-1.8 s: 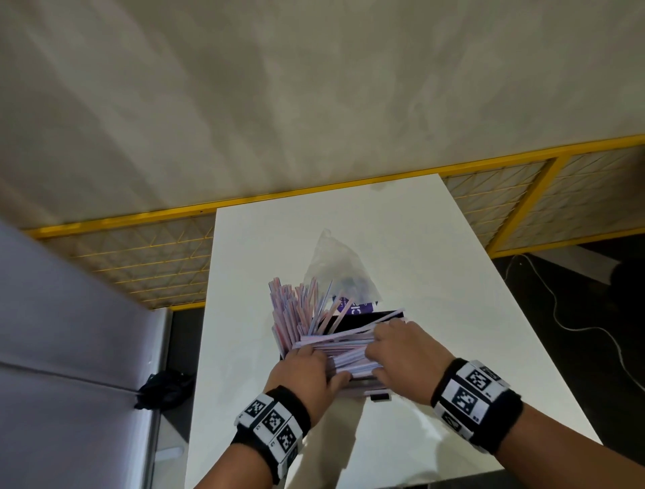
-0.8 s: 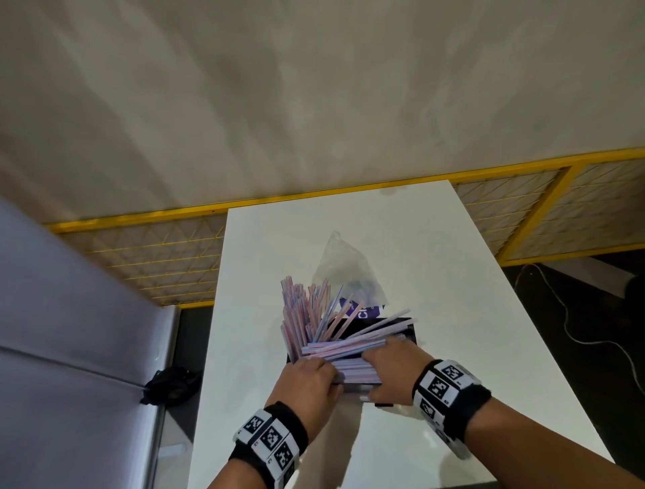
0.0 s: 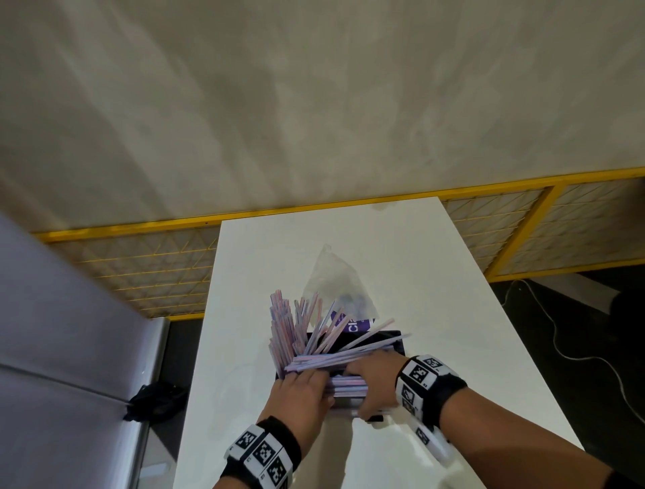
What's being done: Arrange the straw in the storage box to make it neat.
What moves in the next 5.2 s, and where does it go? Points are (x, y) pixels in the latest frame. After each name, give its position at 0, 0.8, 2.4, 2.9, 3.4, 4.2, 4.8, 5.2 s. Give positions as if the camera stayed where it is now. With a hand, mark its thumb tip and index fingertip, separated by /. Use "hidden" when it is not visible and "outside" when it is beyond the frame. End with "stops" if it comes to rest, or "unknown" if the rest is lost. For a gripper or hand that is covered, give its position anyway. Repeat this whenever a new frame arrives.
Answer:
black storage box: (343, 371) (343, 371) (341, 361) stops
small handful of striped straws: hidden hidden hidden (333, 410) (339, 422) (333, 430) (329, 430) (327, 419)
right hand: (361, 416)/(353, 386) (356, 400)/(353, 376) (359, 383)/(359, 382) stops

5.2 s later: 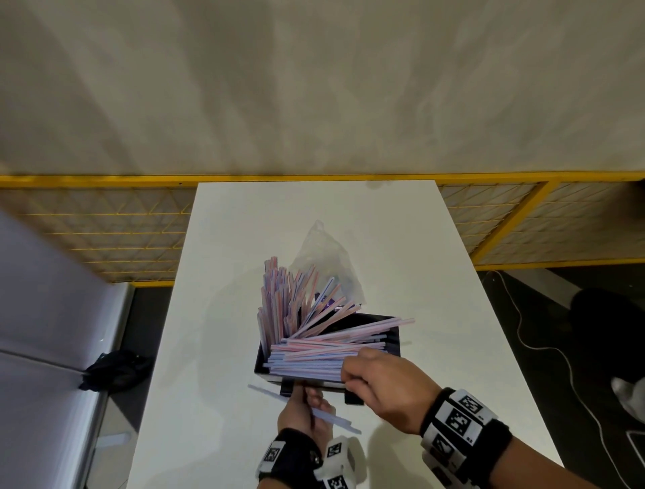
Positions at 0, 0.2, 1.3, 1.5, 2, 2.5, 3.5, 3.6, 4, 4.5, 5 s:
pile of pink and blue striped straws: (314, 349) (316, 348) (313, 347) (313, 345) (316, 340) (321, 336) (315, 351) (311, 350) (321, 340) (325, 349) (324, 349)
small handful of striped straws: (305, 408) (306, 408) (297, 423) (281, 437) (253, 397) (245, 351) (297, 357) hidden hidden hidden hidden
left hand: (307, 381)/(313, 389) (314, 384)/(312, 391) (312, 418)/(305, 421) (290, 432)/(294, 439) (251, 399)/(243, 414) (262, 325)/(282, 346) (275, 348)/(272, 335) (288, 361)/(283, 342) (315, 383)/(321, 360) (321, 389)/(322, 359) (328, 379)/(319, 358)
right hand: (349, 381)/(350, 384) (348, 378)/(349, 381) (348, 375)/(348, 377) (348, 372)/(349, 376) (298, 401)/(296, 367) (302, 356)/(311, 375) (330, 356)/(322, 352) (317, 359)/(312, 354) (325, 374)/(316, 369) (341, 391)/(337, 346) (328, 389)/(337, 345)

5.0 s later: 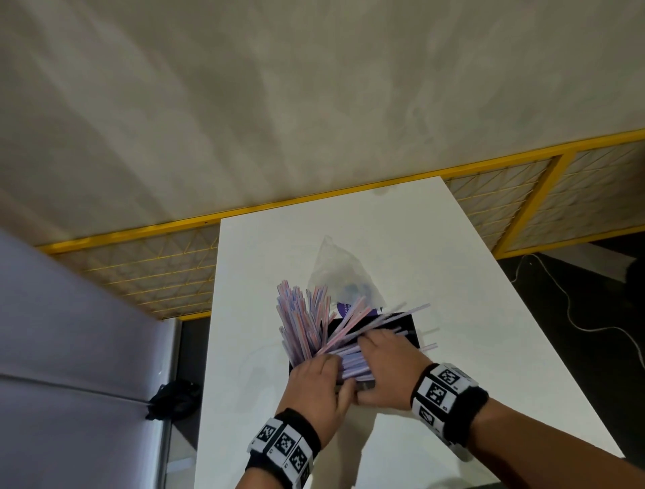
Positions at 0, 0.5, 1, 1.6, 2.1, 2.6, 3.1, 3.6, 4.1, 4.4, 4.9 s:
left hand: (351, 380)/(343, 362) (360, 374)/(346, 353) (361, 379)/(346, 355) (355, 372)/(338, 350) (355, 371)/(350, 358) (360, 374)/(358, 366) (357, 370)/(338, 338) (356, 370)/(341, 334) (355, 372)/(336, 334) (346, 375)/(338, 339) (344, 373)/(333, 341)
right hand: (354, 389)/(358, 349) (370, 395)/(367, 355) (369, 403)/(382, 367) (372, 396)/(363, 355) (376, 378)/(378, 364) (358, 345)/(349, 343) (378, 342)/(377, 343) (380, 344)/(373, 346) (382, 348)/(382, 352) (385, 343)/(382, 347) (367, 360)/(358, 354)

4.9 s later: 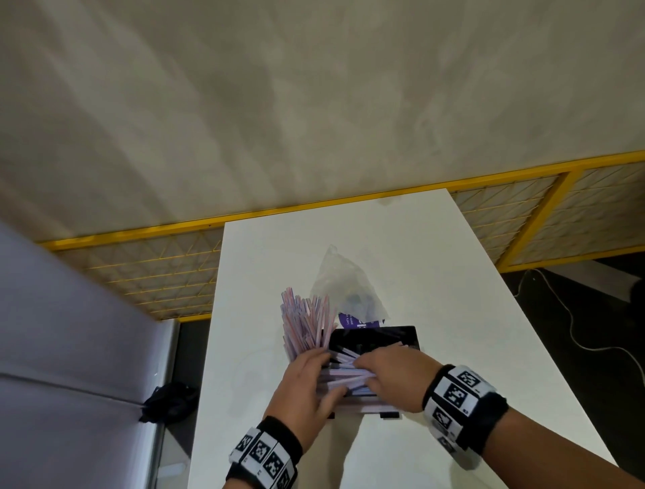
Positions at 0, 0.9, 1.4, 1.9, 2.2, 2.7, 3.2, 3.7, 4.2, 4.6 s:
pile of pink and blue striped straws: (346, 369) (348, 377) (348, 376) (349, 380) (351, 374) (352, 375) (352, 374) (322, 373) stops
left hand: (345, 387)/(335, 354) (347, 379)/(332, 335) (350, 387)/(336, 338) (348, 388)/(348, 356) (344, 384)/(337, 377) (339, 386)/(337, 354) (338, 377)/(345, 362) (297, 356)/(291, 351) (304, 361)/(298, 356) (301, 359)/(306, 352)
right hand: (369, 375)/(360, 368) (349, 368)/(358, 369) (350, 368)/(359, 372) (358, 411)/(348, 385) (379, 399)/(386, 376) (381, 377)/(381, 370) (368, 385)/(376, 381) (311, 347)/(315, 352) (303, 345)/(299, 350) (307, 354)/(294, 345)

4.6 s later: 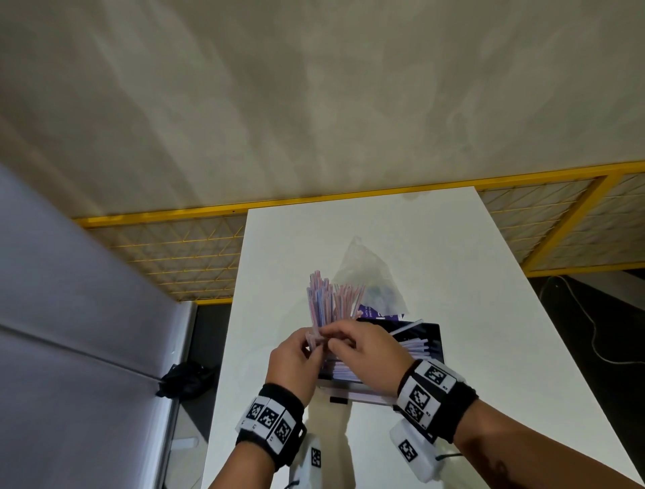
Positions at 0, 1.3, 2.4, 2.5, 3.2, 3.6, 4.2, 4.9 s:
pile of pink and blue striped straws: (341, 358) (358, 347) (362, 354) (362, 353) (364, 342) (371, 353) (361, 353) (357, 357)
left hand: (324, 345)/(329, 339) (353, 329)/(357, 334) (353, 360)/(337, 342) (353, 362)/(335, 344) (377, 376)/(379, 355) (353, 361)/(358, 349) (353, 360)/(359, 338) (353, 363)/(354, 320)
right hand: (332, 340)/(318, 331) (358, 374)/(351, 335) (371, 361)/(380, 353) (370, 364)/(380, 354) (368, 331)/(371, 355) (393, 337)/(408, 352) (378, 362)/(371, 328) (360, 349)/(378, 335)

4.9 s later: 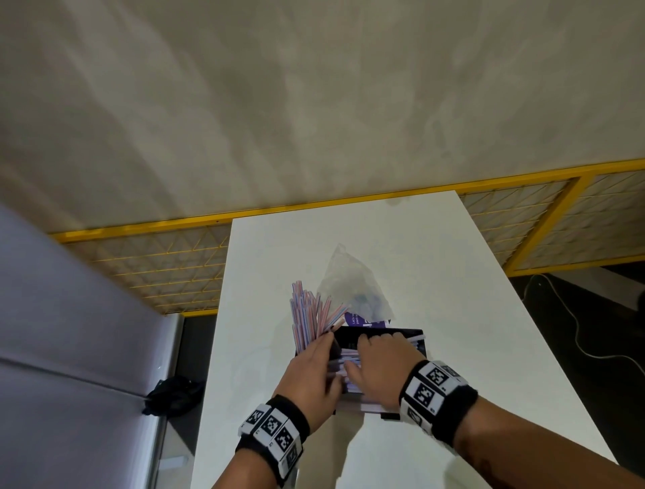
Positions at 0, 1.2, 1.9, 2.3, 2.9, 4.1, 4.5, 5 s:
pile of pink and blue striped straws: (343, 367) (349, 375) (362, 368) (358, 369) (351, 370) (360, 372) (363, 369) (367, 364)
left hand: (339, 373)/(338, 329) (339, 379)/(345, 338) (328, 372)/(334, 337) (333, 373)/(339, 344) (344, 379)/(346, 341) (333, 352)/(347, 342) (333, 348)/(332, 335) (358, 372)/(367, 339)
right hand: (345, 358)/(364, 343) (334, 352)/(335, 345) (399, 339)/(389, 337) (378, 367)/(379, 360) (356, 365)/(363, 344) (377, 348)/(361, 343) (396, 343)/(381, 343) (380, 380)/(368, 375)

